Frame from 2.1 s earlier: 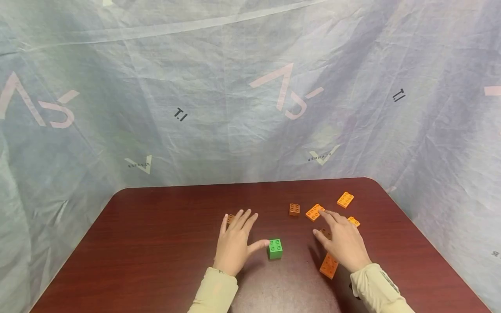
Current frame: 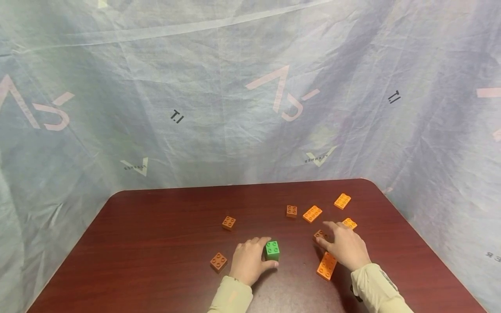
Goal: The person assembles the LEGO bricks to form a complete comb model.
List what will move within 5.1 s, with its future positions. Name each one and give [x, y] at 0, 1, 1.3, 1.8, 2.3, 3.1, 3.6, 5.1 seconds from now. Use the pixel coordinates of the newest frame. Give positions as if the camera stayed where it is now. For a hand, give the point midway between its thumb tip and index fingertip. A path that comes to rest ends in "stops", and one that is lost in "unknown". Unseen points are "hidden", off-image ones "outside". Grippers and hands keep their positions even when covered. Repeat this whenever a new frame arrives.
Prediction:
brown square brick: [320, 236] [320, 236] [319, 236] [305, 231] [289, 234] [274, 243] stops
right hand: [321, 233] [320, 241] [318, 241] [304, 233] [287, 237] [271, 245] stops

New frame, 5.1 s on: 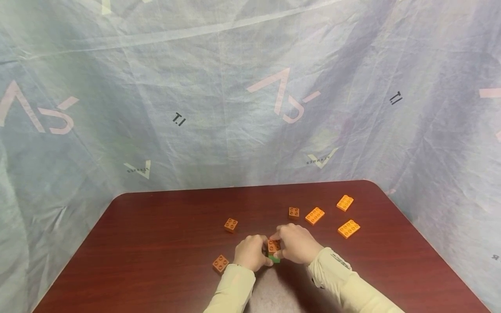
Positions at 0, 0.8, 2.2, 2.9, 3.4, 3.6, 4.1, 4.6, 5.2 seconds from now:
orange flat rectangular brick: [329, 268] [329, 268] [329, 268] [328, 267] [322, 254] [319, 248] [308, 242] [295, 239] [283, 243]
right hand: [274, 251] [277, 244] [331, 265] [328, 272] [319, 260] [314, 253] [302, 243] [291, 241] [279, 245]

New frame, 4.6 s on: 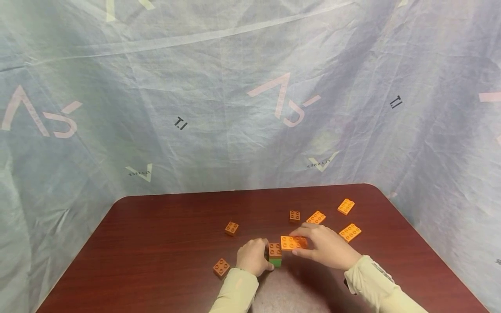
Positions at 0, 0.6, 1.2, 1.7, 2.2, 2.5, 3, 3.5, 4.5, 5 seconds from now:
orange flat rectangular brick: [294, 243] [283, 246] [282, 247] [282, 248] [281, 248] [281, 247] [280, 242] stops
left hand: [272, 261] [272, 261] [272, 259] [272, 259] [271, 259] [272, 260] [270, 254] [254, 250] [226, 267] [223, 272]
right hand: [291, 245] [280, 248] [278, 249] [278, 249] [276, 251] [274, 251] [275, 246] stops

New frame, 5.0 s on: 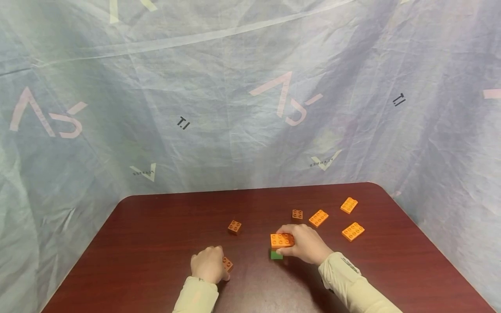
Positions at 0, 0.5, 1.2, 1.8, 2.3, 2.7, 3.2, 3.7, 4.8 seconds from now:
brown square brick: [226, 263] [232, 256] [249, 243] [265, 236] [275, 235] stops
left hand: [225, 270] [231, 261] [250, 246] [266, 239] [275, 238] [277, 239] [279, 239] stops

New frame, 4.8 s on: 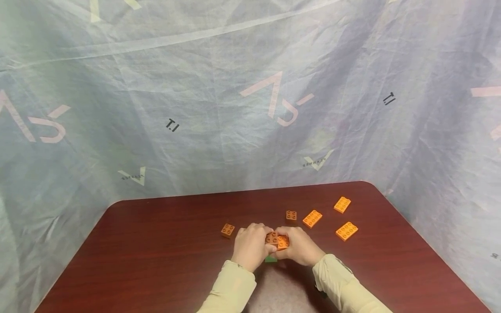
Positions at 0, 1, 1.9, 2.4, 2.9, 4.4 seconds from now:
right hand: [272, 250] [275, 249] [322, 237] [345, 231] [350, 229] [339, 233]

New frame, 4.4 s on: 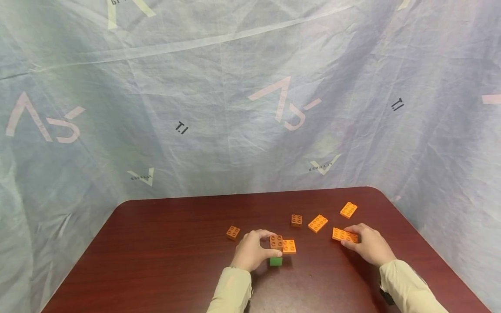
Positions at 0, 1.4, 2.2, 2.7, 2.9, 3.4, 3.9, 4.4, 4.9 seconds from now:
orange flat rectangular brick: [345, 236] [298, 231] [284, 238] stops
right hand: [344, 238] [296, 233] [282, 239] [281, 241] [280, 242] [282, 242] [279, 242] [279, 241] [283, 234]

